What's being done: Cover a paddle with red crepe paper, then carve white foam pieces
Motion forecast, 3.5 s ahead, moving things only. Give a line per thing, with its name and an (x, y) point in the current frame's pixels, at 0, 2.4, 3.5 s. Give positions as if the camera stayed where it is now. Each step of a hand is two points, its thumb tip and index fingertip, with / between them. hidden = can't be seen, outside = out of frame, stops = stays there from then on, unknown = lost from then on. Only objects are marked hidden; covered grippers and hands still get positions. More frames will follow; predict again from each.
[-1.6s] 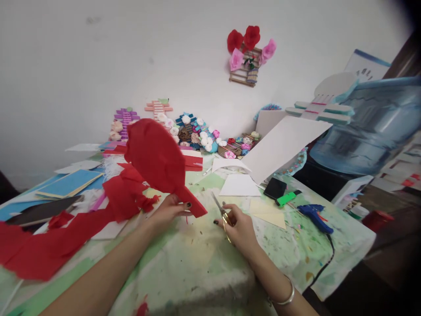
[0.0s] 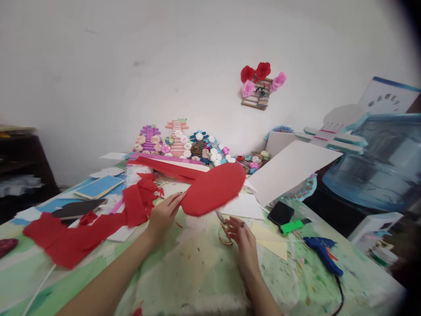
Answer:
red crepe-covered paddle: (212, 190) (247, 203) (244, 214)
gold-handled scissors: (225, 228) (221, 218) hidden
left hand: (178, 203)/(184, 194) (182, 223)/(197, 214) (161, 239)/(168, 244)
right hand: (244, 222)/(231, 219) (253, 224)/(254, 221) (258, 238)/(265, 229)

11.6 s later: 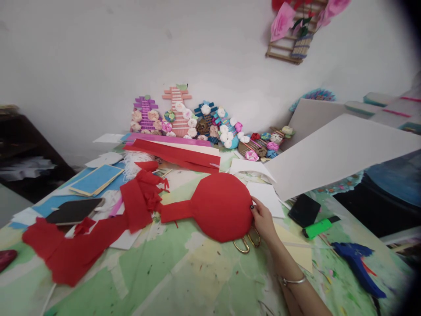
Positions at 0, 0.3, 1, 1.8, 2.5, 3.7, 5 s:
red crepe-covered paddle: (218, 207) (218, 206) (217, 208) (224, 200) (248, 181) (266, 176) (227, 136)
right hand: (253, 207)/(248, 196) (252, 205)/(249, 195) (247, 201)/(245, 200) (250, 203)/(252, 202) (265, 201)/(268, 199) (271, 201)/(277, 200) (226, 140)/(225, 142)

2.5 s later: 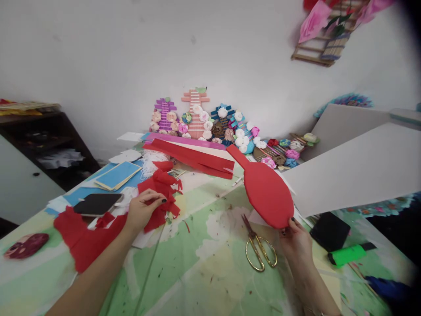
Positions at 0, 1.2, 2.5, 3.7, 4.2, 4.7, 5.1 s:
red crepe-covered paddle: (266, 192) (287, 188) (244, 141) (247, 145) stops
gold-handled scissors: (257, 243) (257, 243) (257, 243) (257, 249) (238, 223) (226, 210) (226, 210)
white trapezoid foam piece: (296, 216) (296, 216) (296, 216) (296, 216) (296, 216) (273, 214) (255, 216)
left hand: (165, 198)/(165, 199) (163, 198)/(166, 195) (164, 194)/(166, 195) (172, 207)/(176, 201) (180, 214)/(181, 210) (181, 221)/(184, 218) (183, 224)/(187, 221)
right hand: (286, 216)/(289, 215) (292, 217)/(300, 216) (242, 146)/(241, 147) (258, 246)/(257, 241) (233, 226)/(234, 218) (271, 204)/(282, 195) (263, 209)/(274, 195)

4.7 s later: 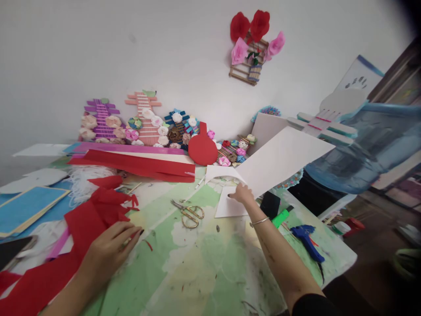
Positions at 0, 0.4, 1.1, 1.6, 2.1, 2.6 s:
white trapezoid foam piece: (230, 204) (216, 210) (182, 229) stops
left hand: (137, 240)/(142, 235) (141, 242)/(146, 238) (149, 246)/(154, 236) (150, 243)/(154, 237) stops
right hand: (228, 196)/(236, 187) (223, 202)/(230, 188) (214, 206)/(209, 204) (231, 193)/(233, 188) (227, 190)/(227, 187) (229, 183)/(229, 181)

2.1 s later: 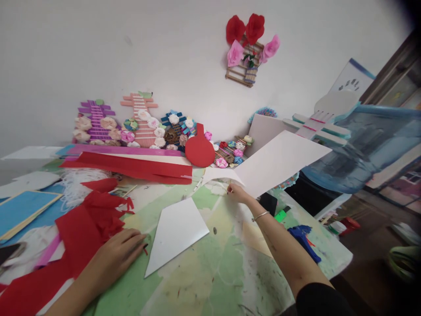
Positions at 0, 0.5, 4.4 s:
right hand: (225, 191)/(225, 188) (226, 184)/(226, 182) (244, 238)/(236, 231)

